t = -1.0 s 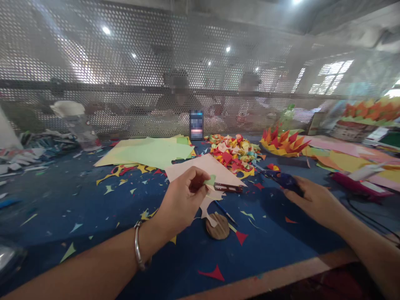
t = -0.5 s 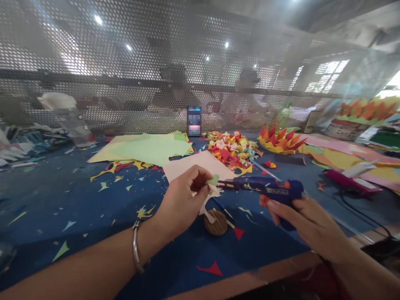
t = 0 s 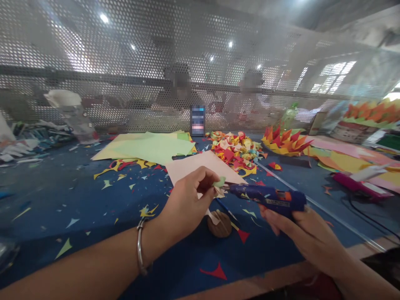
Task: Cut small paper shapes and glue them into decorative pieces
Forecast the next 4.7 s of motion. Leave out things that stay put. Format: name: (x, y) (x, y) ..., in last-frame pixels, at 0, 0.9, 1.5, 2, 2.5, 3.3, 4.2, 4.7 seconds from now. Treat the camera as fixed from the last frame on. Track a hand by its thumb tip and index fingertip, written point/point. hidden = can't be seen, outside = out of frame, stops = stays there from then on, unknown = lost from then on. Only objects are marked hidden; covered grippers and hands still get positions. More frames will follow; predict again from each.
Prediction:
dark blue hot glue gun: (272, 197) (272, 200) (272, 201) (275, 199) (289, 185) hidden (294, 196) (294, 196)
small light green paper piece: (219, 182) (221, 183) (220, 183) (217, 184) (211, 178) (212, 182) stops
left hand: (215, 189)/(219, 184) (214, 190)/(219, 186) (216, 191)/(216, 180) (218, 188)/(219, 187) (216, 184)/(212, 179) (216, 187)/(211, 181) (215, 187)/(213, 185) (214, 185)/(213, 189)
right hand: (266, 210)/(277, 234) (265, 213)/(277, 237) (267, 215)/(261, 220) (268, 213)/(284, 238) (289, 192)/(287, 183) (215, 185)/(216, 184) (221, 181)/(219, 185) (219, 183)/(218, 188)

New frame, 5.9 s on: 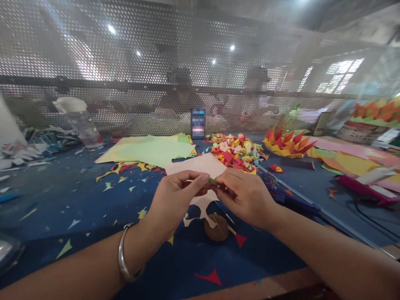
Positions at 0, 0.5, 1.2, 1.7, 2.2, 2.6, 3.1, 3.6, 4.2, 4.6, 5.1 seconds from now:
dark blue hot glue gun: (289, 201) (289, 201) (289, 201) (289, 201) (289, 201) (289, 201) (289, 201) (289, 201) (286, 198) (285, 196) (294, 182)
left hand: (210, 175)/(212, 180) (210, 176)/(207, 174) (210, 177)/(210, 175) (209, 180)/(210, 178) (213, 182)/(211, 186) (214, 185)/(209, 185) (211, 182)/(209, 186) (208, 178)/(199, 178) (209, 183)/(205, 182) (207, 180)/(202, 180) (207, 184)/(203, 184)
right hand: (216, 187)/(215, 188) (214, 189)/(214, 185) (218, 185)/(216, 186) (219, 184)/(216, 185) (219, 186)/(217, 186) (219, 188)/(214, 188) (220, 190)/(216, 193) (222, 190)/(216, 187) (282, 205)/(280, 189) (289, 200)/(287, 191) (296, 189)/(293, 182)

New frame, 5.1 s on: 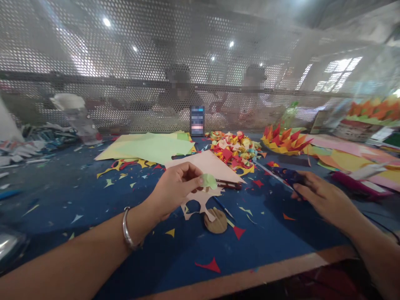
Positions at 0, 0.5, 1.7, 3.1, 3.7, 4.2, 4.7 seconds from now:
dark blue hot glue gun: (290, 178) (286, 188) (253, 203) (255, 205) (262, 199) (277, 189) (279, 200)
small light green paper piece: (209, 181) (213, 190) (212, 198) (213, 200) (215, 202) (214, 188) (214, 183)
left hand: (207, 180)/(203, 179) (209, 188)/(208, 188) (210, 194)/(209, 194) (209, 197)/(210, 196) (213, 198)/(213, 199) (209, 181)/(210, 182) (207, 176)/(206, 180)
right hand: (291, 185)/(289, 178) (287, 200)/(289, 216) (257, 221)/(244, 189) (258, 222)/(244, 192) (262, 213)/(250, 186) (277, 195)/(267, 173) (244, 200)/(239, 187)

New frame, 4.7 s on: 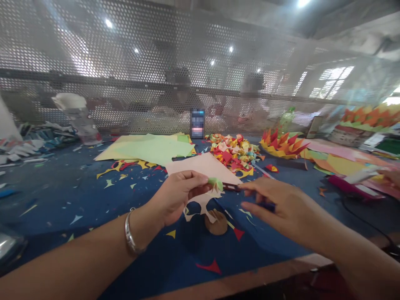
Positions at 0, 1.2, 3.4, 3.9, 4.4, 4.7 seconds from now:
small light green paper piece: (216, 184) (208, 180) hidden hidden hidden hidden
thin pale paper strip: hidden hidden (210, 194) (209, 179) (207, 163) (205, 157)
left hand: (209, 178)/(208, 181) (212, 183)/(207, 185) (207, 193)/(206, 193) (208, 190)/(205, 193) (208, 168)/(203, 174) (206, 168)/(196, 168)
right hand: (245, 202)/(240, 189) (214, 185)/(214, 192) unknown

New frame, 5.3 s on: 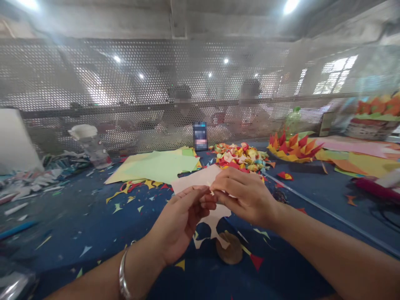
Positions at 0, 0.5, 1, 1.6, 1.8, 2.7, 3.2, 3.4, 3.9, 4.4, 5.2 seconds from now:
dark red thread snips: (234, 202) (234, 202) (234, 202) (234, 202) (234, 202) (234, 202) (234, 202) (234, 202) (234, 202) (225, 200) (229, 198)
thin pale paper strip: (211, 192) (207, 194) (208, 194) (208, 197) (209, 198) (208, 195) (200, 188) (199, 189) (184, 184) (184, 185) hidden
left hand: (207, 185)/(210, 192) (210, 188)/(213, 198) (210, 196)/(213, 203) (208, 198)/(210, 208) (209, 199)/(211, 210) (213, 199)/(210, 206) (215, 199)/(205, 186) (215, 199)/(204, 188) (209, 192)/(195, 187) (206, 191)/(196, 186) (208, 193)/(198, 190)
right hand: (217, 193)/(211, 192) (214, 195)/(211, 196) (211, 195)/(214, 195) (208, 195)/(210, 193) (208, 195)/(212, 198) (208, 194)/(211, 195) (208, 194)/(212, 196) (213, 189)/(216, 192) (227, 192)/(229, 195) (229, 203)/(234, 201) (229, 198)/(232, 199)

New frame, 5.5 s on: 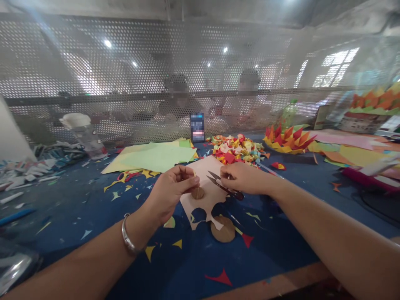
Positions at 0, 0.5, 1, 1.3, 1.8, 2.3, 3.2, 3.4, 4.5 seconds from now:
thin pale paper strip: hidden hidden hidden hidden (193, 176) (198, 180) (194, 178) (188, 173) (200, 184)
left hand: (203, 178)/(194, 175) (204, 178)/(195, 176) (204, 179)/(195, 176) (204, 179)/(196, 176) (207, 184)/(198, 177) (210, 189)/(203, 180) (206, 181)/(198, 175) (200, 175)/(192, 171) (209, 192)/(203, 184)
right hand: (222, 180)/(227, 183) (223, 184)/(232, 187) (224, 185)/(231, 187) (225, 184)/(233, 187) (208, 182)/(210, 183) (207, 184)/(209, 187) (215, 174)/(218, 177) (220, 181)/(226, 184) (239, 201)/(230, 204)

